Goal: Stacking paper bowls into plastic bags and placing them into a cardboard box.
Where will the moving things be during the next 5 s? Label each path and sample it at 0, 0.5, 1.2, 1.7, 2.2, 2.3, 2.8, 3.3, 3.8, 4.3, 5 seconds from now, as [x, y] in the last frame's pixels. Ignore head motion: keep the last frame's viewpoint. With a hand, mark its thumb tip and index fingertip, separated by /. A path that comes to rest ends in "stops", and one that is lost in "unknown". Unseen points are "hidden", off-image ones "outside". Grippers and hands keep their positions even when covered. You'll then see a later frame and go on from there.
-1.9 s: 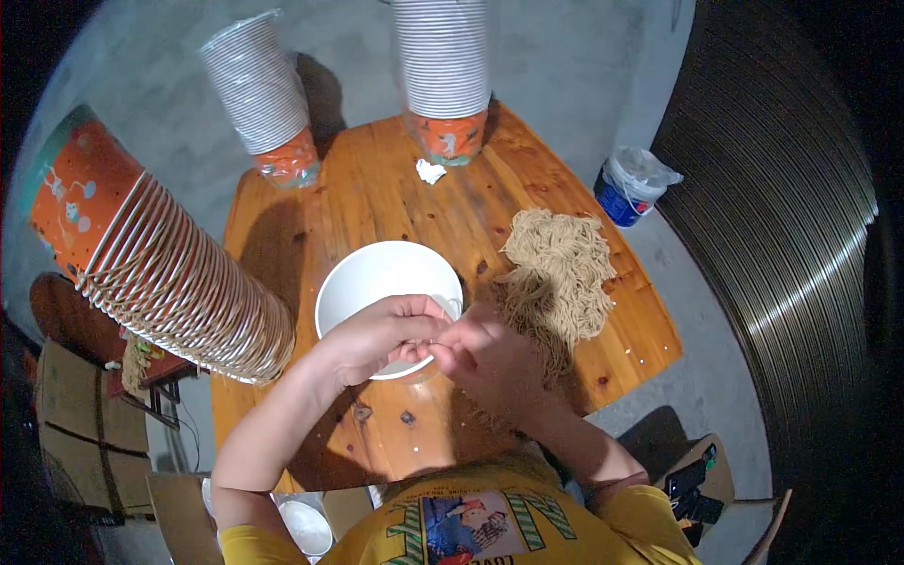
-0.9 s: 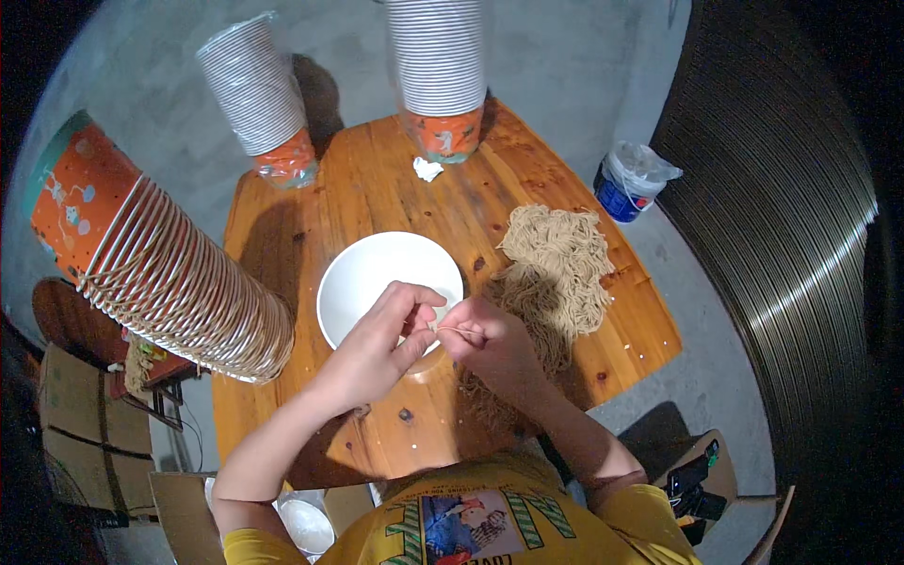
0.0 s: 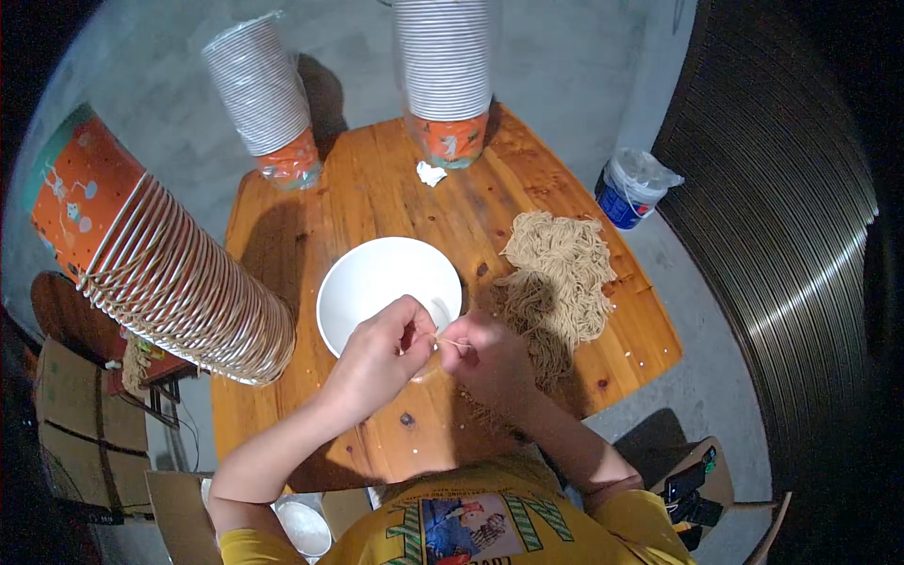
left hand: [426, 340]/[420, 336] [433, 337]/[426, 325] [440, 327]/[428, 306] [443, 340]/[435, 302] [442, 335]/[432, 305] [443, 336]/[434, 307] [441, 339]/[432, 311] [443, 340]/[436, 312] [442, 350]/[445, 326] [442, 343]/[437, 340] [441, 342]/[436, 340]
right hand: [445, 347]/[451, 343] [447, 343]/[453, 344] [463, 347]/[461, 335] [460, 335]/[470, 330] [460, 342]/[464, 333] [460, 340]/[464, 330] [462, 340]/[466, 339] [466, 329]/[465, 340] [465, 338]/[467, 342] [462, 358]/[463, 364] [455, 369]/[459, 370]

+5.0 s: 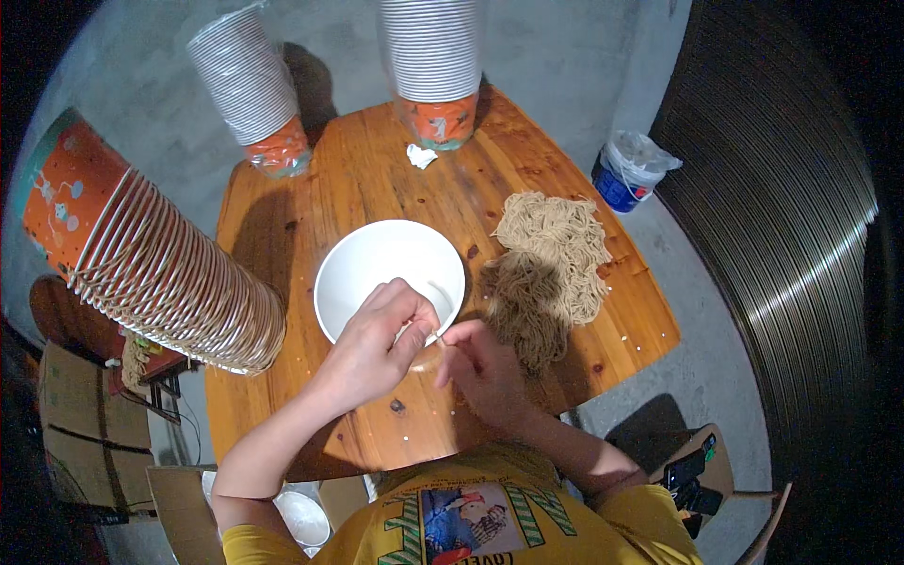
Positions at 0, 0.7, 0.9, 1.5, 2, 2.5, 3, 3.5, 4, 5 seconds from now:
orange paper bowl with white interior: [390, 284] [383, 281] [383, 280] [382, 279] [390, 285] [411, 266] [391, 259] [386, 283] [366, 318] [367, 320]
piece of twine: [438, 339] [429, 340] [431, 342] [426, 351] [420, 358] [403, 375] [376, 387] [430, 250] [415, 266] [445, 308]
left hand: [426, 326]/[421, 323] [418, 320]/[411, 320] [415, 319]/[408, 319] [389, 320]/[384, 314] [418, 372]/[428, 373] [391, 332]/[405, 336] [373, 343]/[386, 339] [342, 313]/[332, 322] [405, 398]/[381, 368] [436, 423]/[419, 413]
right hand: [442, 354]/[446, 354] [437, 354]/[439, 355] [442, 355]/[443, 357] [435, 376]/[437, 372] [428, 405]/[432, 396] [422, 406]/[418, 397] [401, 451]/[402, 437] [491, 244]/[465, 284] [476, 273]/[471, 292] [440, 431]/[438, 406]

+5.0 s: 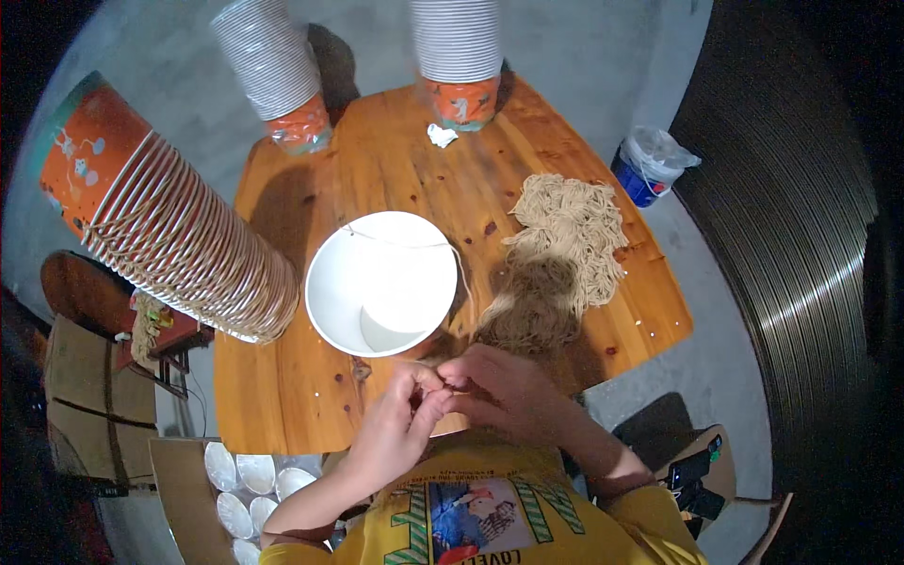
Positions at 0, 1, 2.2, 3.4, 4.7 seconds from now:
orange paper bowl with white interior: [381, 284] [362, 265] [371, 258] [379, 261] [394, 260]
piece of twine: [460, 275] [419, 242] [434, 245] [404, 216] [423, 226]
left hand: [445, 393]/[429, 381] [342, 300]/[348, 284] [374, 304]/[380, 291] [404, 314]/[418, 291] [449, 279]/[453, 264]
right hand: [449, 401]/[448, 376] [413, 309]/[416, 302] [411, 311]/[413, 306] [433, 308]/[435, 312] [455, 280]/[464, 283]

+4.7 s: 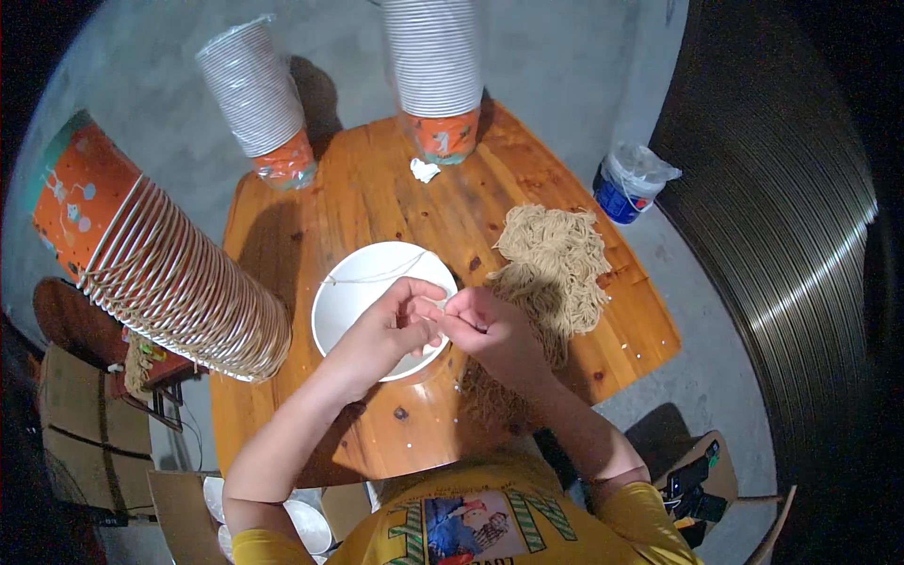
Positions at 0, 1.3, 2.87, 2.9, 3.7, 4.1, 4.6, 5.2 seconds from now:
orange paper bowl with white interior: [384, 302] [391, 302] [401, 304] [401, 304] [407, 301] stops
piece of twine: [411, 268] [425, 291] [443, 318] [443, 318] [467, 327] [463, 307] [461, 327] [463, 320]
left hand: [438, 320]/[442, 304] [452, 317]/[456, 322] [452, 333]/[450, 311] [452, 334]/[451, 313] [460, 341]/[452, 329] [454, 333]/[448, 322] [460, 338]/[463, 328] [452, 337]/[451, 321]
right hand: [444, 320]/[453, 322] [471, 324]/[475, 314] [470, 334]/[476, 332] [471, 334]/[477, 331] [470, 338]/[482, 326] [472, 334]/[477, 330] [474, 334]/[479, 330] [475, 332]/[481, 323]

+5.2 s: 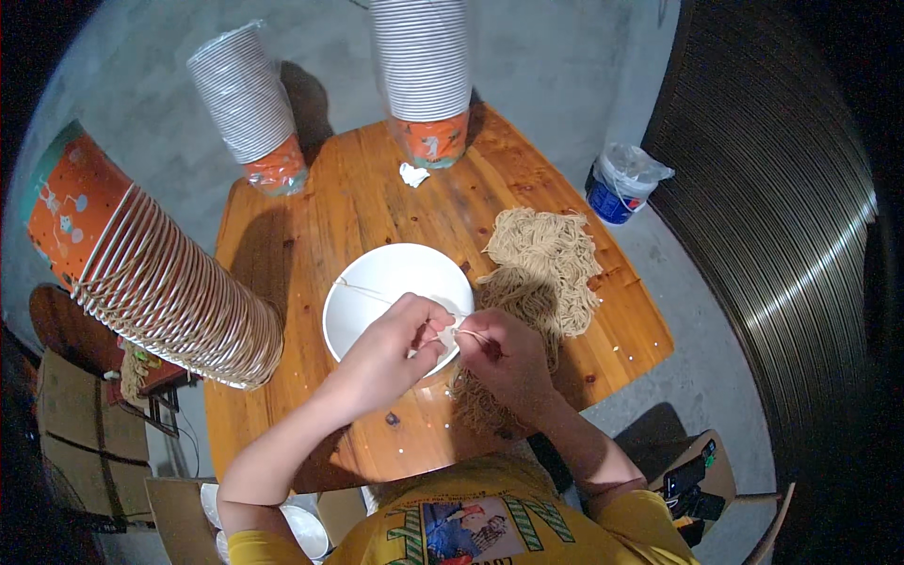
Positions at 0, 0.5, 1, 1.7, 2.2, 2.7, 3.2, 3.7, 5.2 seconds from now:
left hand: [441, 344]/[440, 328] [448, 338]/[441, 334] [434, 332]/[438, 329] [446, 340]/[443, 338] [444, 337]/[440, 334] [447, 334]/[444, 320] [451, 335]/[446, 303] [455, 334]/[446, 301] [451, 341]/[448, 319]
right hand: [464, 338]/[470, 329] [462, 342]/[468, 332] [461, 347]/[467, 337] [461, 347]/[468, 337] [459, 354]/[470, 342] [462, 344]/[471, 339] [474, 339]/[483, 316] [472, 346]/[474, 327] [470, 332]/[471, 339]

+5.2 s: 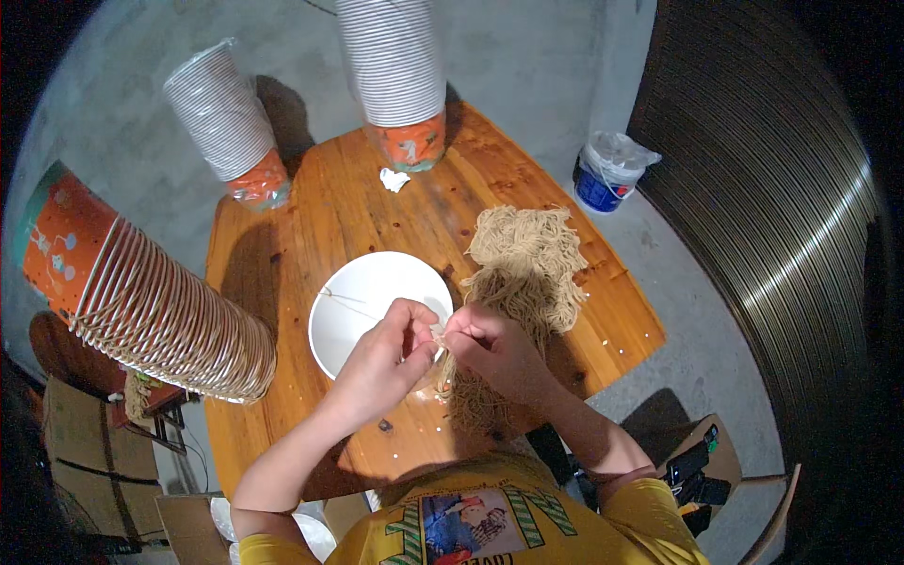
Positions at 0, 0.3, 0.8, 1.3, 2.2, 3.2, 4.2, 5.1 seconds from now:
orange paper bowl with white interior: [380, 315] [380, 313] [380, 312] [380, 309] [389, 292] [402, 287] [280, 333] hidden
piece of twine: [438, 335] [434, 345] [438, 347] [431, 353] [420, 366] [420, 362] [374, 220] hidden
left hand: [432, 348]/[427, 326] [423, 346]/[423, 340] [426, 345]/[423, 340] [423, 344]/[411, 340] [393, 390]/[394, 386] [383, 351]/[390, 355] [302, 487]/[182, 347] unknown
right hand: [450, 338]/[452, 344] [452, 346]/[453, 348] [451, 362]/[457, 357] [442, 378]/[449, 373] [429, 406]/[428, 393] [437, 430]/[423, 427] [376, 215]/[387, 227] unknown

